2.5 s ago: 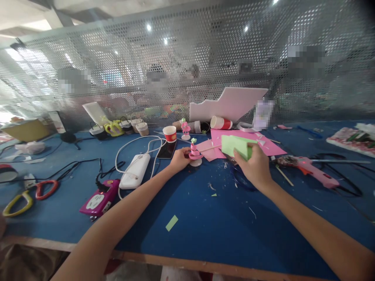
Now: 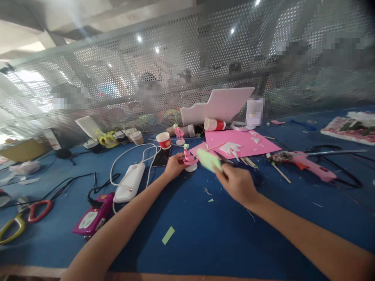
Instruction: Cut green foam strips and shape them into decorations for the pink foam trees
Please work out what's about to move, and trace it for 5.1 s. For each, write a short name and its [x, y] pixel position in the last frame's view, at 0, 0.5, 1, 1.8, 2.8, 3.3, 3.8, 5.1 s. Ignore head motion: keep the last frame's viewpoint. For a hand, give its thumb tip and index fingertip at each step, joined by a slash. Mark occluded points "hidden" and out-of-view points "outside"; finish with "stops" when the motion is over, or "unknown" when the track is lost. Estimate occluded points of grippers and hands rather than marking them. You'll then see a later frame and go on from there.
folded light green foam sheet: [209, 161] [186, 192] [203, 167] [221, 154] [222, 153] [190, 199] [211, 159] [206, 170]
right hand: [212, 180]/[218, 189] [206, 195]/[216, 200] [214, 179]/[221, 187] [214, 177]/[224, 185] [217, 173]/[225, 181] [208, 190]/[216, 194] [218, 176]/[223, 184] [213, 182]/[221, 188]

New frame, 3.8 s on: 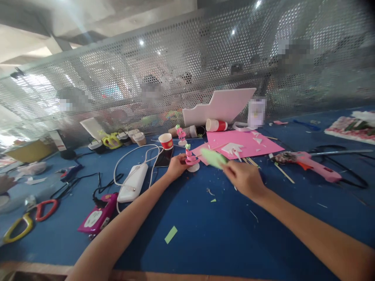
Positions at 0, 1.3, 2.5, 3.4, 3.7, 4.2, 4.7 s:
folded light green foam sheet: [214, 158] [209, 170] [230, 149] [189, 197] [217, 163] [192, 190] [222, 157]
left hand: [194, 166]/[193, 158] [194, 167]/[194, 159] [194, 165]/[192, 156] [193, 163]/[189, 155] [192, 164]/[189, 156] [192, 163]/[189, 155] [192, 162]/[187, 153]
right hand: [221, 176]/[226, 184] [217, 181]/[225, 188] [226, 166]/[234, 176] [211, 195]/[221, 201] [217, 182]/[227, 191] [212, 187]/[223, 194] [219, 177]/[228, 188]

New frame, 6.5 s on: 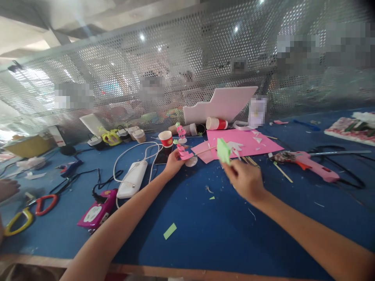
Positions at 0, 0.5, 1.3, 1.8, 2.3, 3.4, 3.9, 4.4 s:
folded light green foam sheet: [223, 151] [191, 183] [200, 174] [199, 173] [221, 153] [216, 155] [191, 190] [221, 151]
right hand: [220, 171]/[229, 180] [210, 188]/[218, 194] [213, 180]/[221, 187] [216, 177]/[222, 184] [219, 172]/[226, 182] [219, 172]/[224, 178] [214, 182]/[220, 187] [221, 169]/[225, 177]

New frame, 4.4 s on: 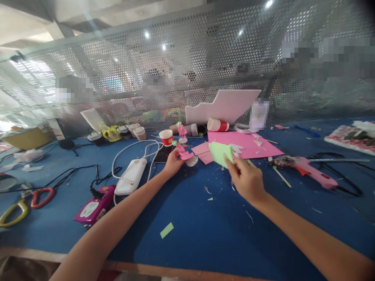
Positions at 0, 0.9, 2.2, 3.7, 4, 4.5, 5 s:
folded light green foam sheet: [221, 153] [187, 191] [210, 169] [184, 205] [197, 181] [207, 162] [217, 160]
right hand: [221, 171]/[225, 178] [209, 191]/[216, 196] [214, 190]/[217, 194] [205, 197]/[213, 201] [209, 191]/[213, 196] [217, 176]/[222, 183] [215, 179]/[222, 186]

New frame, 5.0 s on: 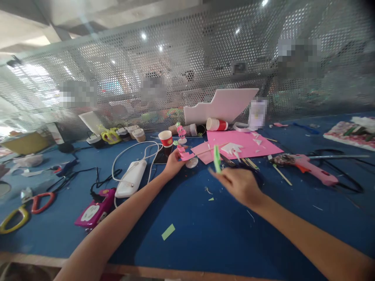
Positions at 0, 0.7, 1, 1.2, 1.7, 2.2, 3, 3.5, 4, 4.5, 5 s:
folded light green foam sheet: [217, 159] [215, 160] [220, 153] [188, 194] [216, 156] [187, 195] [204, 165] [216, 160] [188, 191] [224, 155] [187, 196]
right hand: [215, 178]/[223, 185] [215, 177]/[223, 184] [217, 171]/[224, 179] [210, 186]/[217, 190] [216, 174]/[223, 182] [210, 187]/[220, 192] [217, 176]/[224, 183] [214, 178]/[222, 186] [210, 187]/[218, 193] [220, 170]/[226, 180] [208, 192]/[217, 198]

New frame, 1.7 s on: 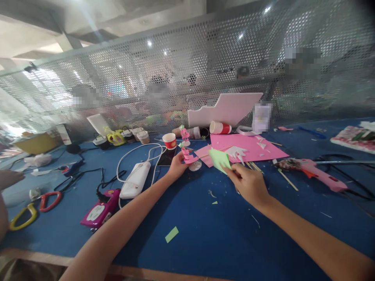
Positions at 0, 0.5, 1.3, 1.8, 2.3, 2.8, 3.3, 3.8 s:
folded light green foam sheet: [220, 160] [191, 198] [208, 169] [220, 164] [191, 194] [228, 159] [190, 199] [220, 160]
right hand: [220, 178]/[227, 187] [214, 191]/[223, 197] [221, 180]/[228, 187] [218, 182]/[226, 190] [213, 191]/[222, 197] [223, 173]/[230, 184] [211, 196]/[221, 202] [224, 173]/[229, 183]

